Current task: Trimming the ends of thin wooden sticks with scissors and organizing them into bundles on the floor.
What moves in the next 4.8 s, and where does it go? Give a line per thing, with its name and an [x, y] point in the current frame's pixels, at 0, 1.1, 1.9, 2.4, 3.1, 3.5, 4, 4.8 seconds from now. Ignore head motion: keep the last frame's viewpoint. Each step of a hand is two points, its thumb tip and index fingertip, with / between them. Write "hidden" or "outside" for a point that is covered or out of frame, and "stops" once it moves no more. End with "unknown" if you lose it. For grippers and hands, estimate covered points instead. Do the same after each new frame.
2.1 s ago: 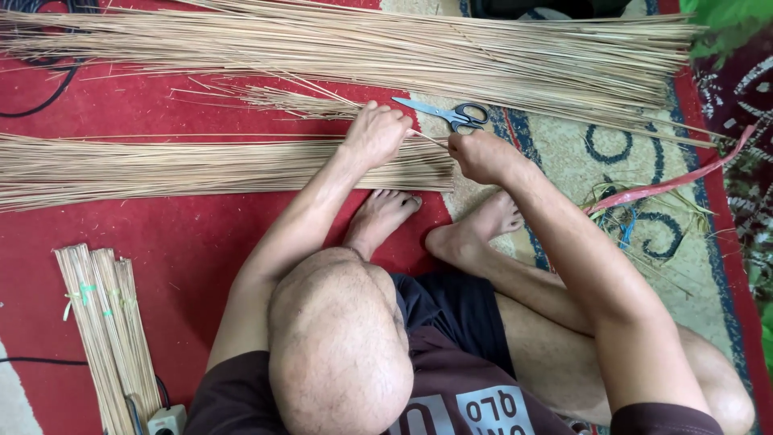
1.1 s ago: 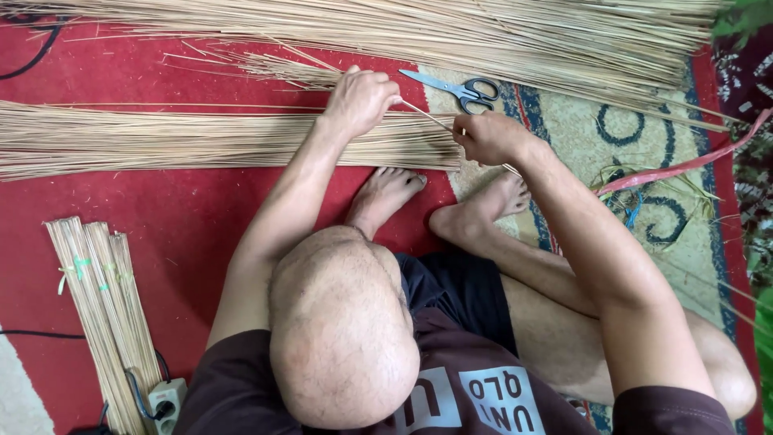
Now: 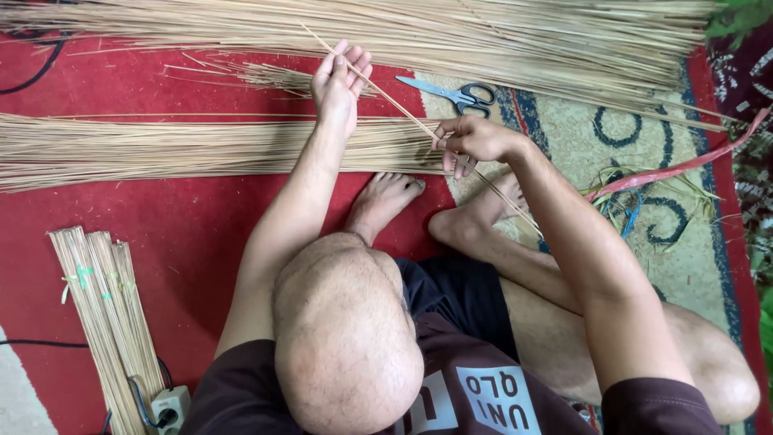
black-handled scissors: [454, 95] [444, 73] [397, 74] [391, 77] [380, 90] [411, 72] [437, 87] [437, 94]
few long thin wooden sticks: [444, 144] [423, 157] [428, 168] [428, 172] [435, 180] [443, 185] [440, 179] [427, 162]
left hand: [339, 59]/[344, 41] [347, 80]/[356, 72] [362, 96]/[367, 78] [364, 103]/[369, 87] [355, 116]/[367, 104] [355, 110]/[362, 102] [350, 102]/[357, 95] [340, 95]/[345, 87]
right hand: [450, 148]/[435, 151] [472, 96]/[477, 82] [406, 107]/[435, 80] [406, 109]/[436, 82] [396, 118]/[434, 104] [426, 106]/[451, 86] [472, 104]/[474, 103] [466, 93]/[484, 76]

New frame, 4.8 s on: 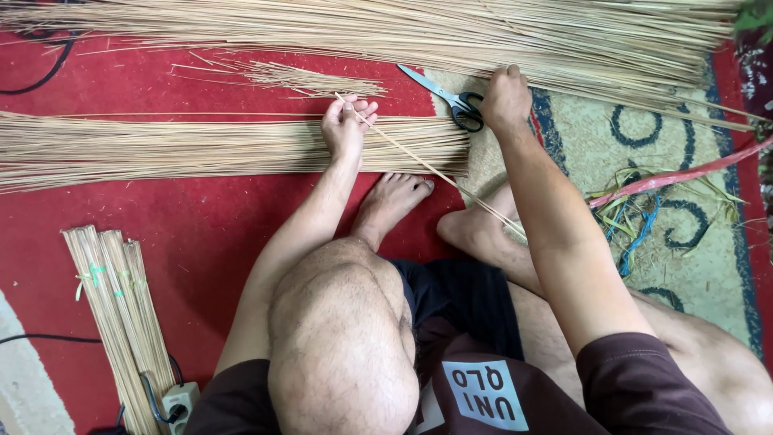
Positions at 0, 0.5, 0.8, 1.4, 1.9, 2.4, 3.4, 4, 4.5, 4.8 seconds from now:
few long thin wooden sticks: [437, 173] [430, 163] [458, 164] [540, 190] [543, 160] [430, 118] [291, 104] [278, 140] [277, 146] [277, 149]
left hand: [350, 105]/[355, 96] [334, 99]/[340, 88] [292, 80]/[296, 67] [393, 134]/[399, 127] [402, 131]/[410, 120] [382, 117]/[377, 111] [364, 111]/[359, 111] [377, 128]/[380, 133] [369, 144]/[371, 147] [366, 150]/[369, 157]
right hand: [478, 102]/[498, 84] [395, 119]/[398, 127] [426, 143]/[421, 158] [413, 131]/[410, 142] [436, 135]/[435, 143] [454, 128]/[456, 129] [472, 120]/[475, 120] [482, 135]/[472, 127] [472, 149]/[471, 143] [473, 157]/[467, 152]

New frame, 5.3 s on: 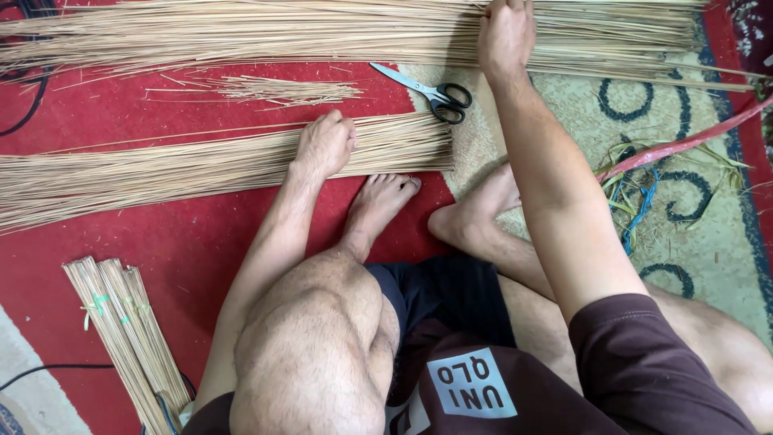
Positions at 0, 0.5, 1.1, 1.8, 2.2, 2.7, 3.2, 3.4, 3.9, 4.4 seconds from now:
small pile of short stick offcuts: [287, 91] [287, 91] [287, 91] [287, 91] [254, 100] [265, 101] [272, 100] [274, 101] [281, 105] [286, 105]
left hand: [348, 140]/[348, 140] [352, 138]/[351, 136] [355, 135]/[355, 135] [286, 111]/[287, 104] [259, 120]/[258, 108] [270, 115]/[271, 96] [268, 123]/[265, 86] [268, 123]/[266, 89] [266, 131]/[272, 83] [273, 130]/[275, 91]
right hand: [493, 21]/[491, 16] [502, 35]/[494, 24] [478, 22]/[477, 20] [333, 89]/[330, 90] [310, 96]/[305, 96] [299, 95]/[297, 92] [302, 82]/[304, 82] [305, 86]/[306, 80] [301, 95]/[300, 94] [316, 102]/[306, 96]

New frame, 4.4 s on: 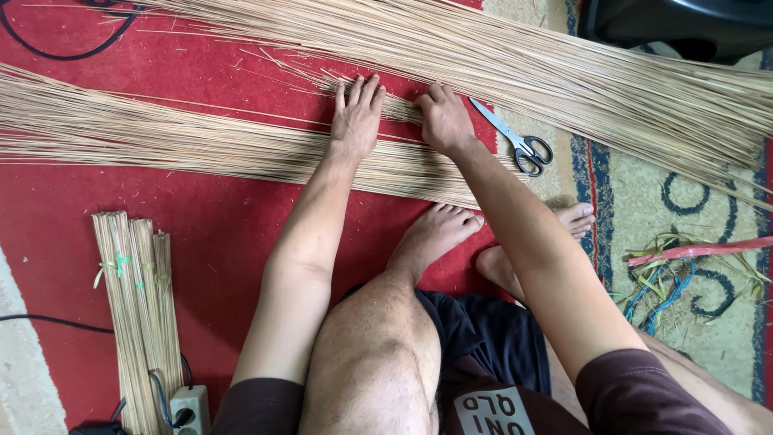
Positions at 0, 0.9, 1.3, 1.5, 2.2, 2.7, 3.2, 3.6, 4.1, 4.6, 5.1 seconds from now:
small pile of short stick offcuts: [389, 105] [402, 110] [450, 125] [450, 125] [450, 125] [450, 125] [450, 125] [450, 125] [450, 125] [450, 125] [447, 142]
left hand: [362, 124]/[379, 88] [371, 121]/[392, 77] [405, 112]/[417, 68] [413, 119]/[412, 90] [457, 62]/[445, 63] [473, 50]/[464, 52] [446, 46]/[432, 46] [429, 36]/[403, 43] [380, 104]/[380, 101] [379, 152]/[400, 136] [372, 138]/[374, 115]
right hand: [427, 114]/[418, 105] [451, 108]/[442, 97] [472, 114]/[470, 105] [504, 117]/[502, 111] [587, 62]/[593, 51] [568, 21]/[569, 18] [559, 46]/[556, 48] [492, 45]/[489, 53] [525, 69]/[522, 75] [513, 126]/[510, 126] [405, 143]/[407, 130]

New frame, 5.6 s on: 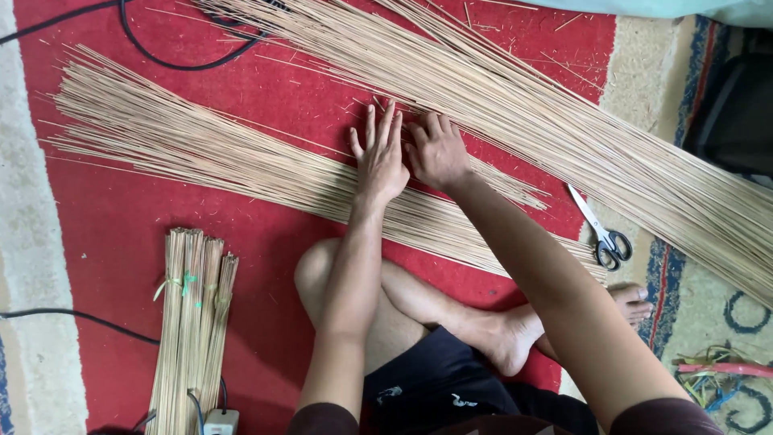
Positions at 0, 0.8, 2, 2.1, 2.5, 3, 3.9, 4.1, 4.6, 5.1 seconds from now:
small pile of short stick offcuts: [481, 170] [488, 172] [475, 158] [473, 157] [473, 157] [473, 157] [473, 157] [473, 157] [471, 159] [483, 165]
left hand: [390, 163]/[399, 117] [394, 161]/[401, 116] [398, 132]/[370, 110] [394, 133]/[367, 110] [387, 130]/[356, 104] [365, 119]/[346, 101] [373, 120]/[370, 105] [372, 121]/[371, 106] [372, 117]/[371, 101] [409, 140]/[393, 137]
right hand: [407, 147]/[411, 124] [419, 138]/[441, 118] [402, 127]/[401, 115] [410, 108]/[411, 107] [396, 106]/[400, 108] [409, 102]/[412, 102] [412, 126]/[416, 121] [413, 122]/[419, 114] [443, 146]/[449, 144] [449, 151]/[443, 130]

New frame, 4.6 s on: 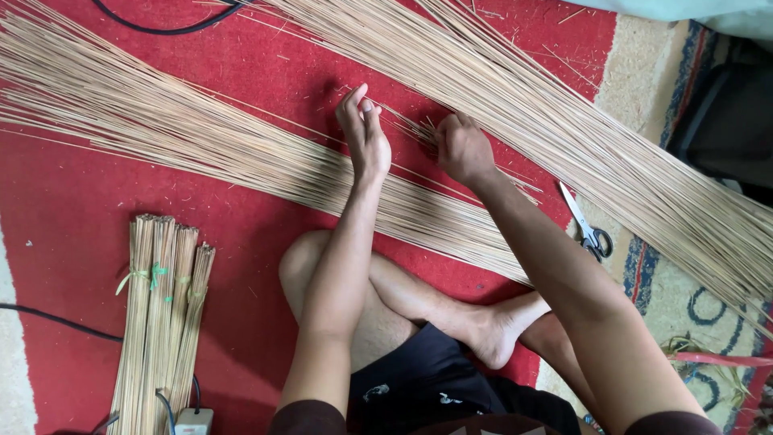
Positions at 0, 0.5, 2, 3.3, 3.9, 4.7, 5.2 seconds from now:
small pile of short stick offcuts: [477, 157] [486, 164] [458, 174] [500, 157] [484, 146] [464, 126] [449, 121]
left hand: [367, 101]/[367, 84] [404, 128]/[387, 123] [413, 143]/[406, 147] [469, 171]/[493, 144] [475, 161]/[501, 139] [477, 133]/[475, 132] [480, 113]/[479, 112]
right hand: [439, 137]/[444, 135] [444, 142]/[440, 120] [450, 183]/[458, 156] [514, 175]/[521, 150] [506, 186]/[513, 152] [540, 199]/[558, 175] [547, 193]/[557, 174]

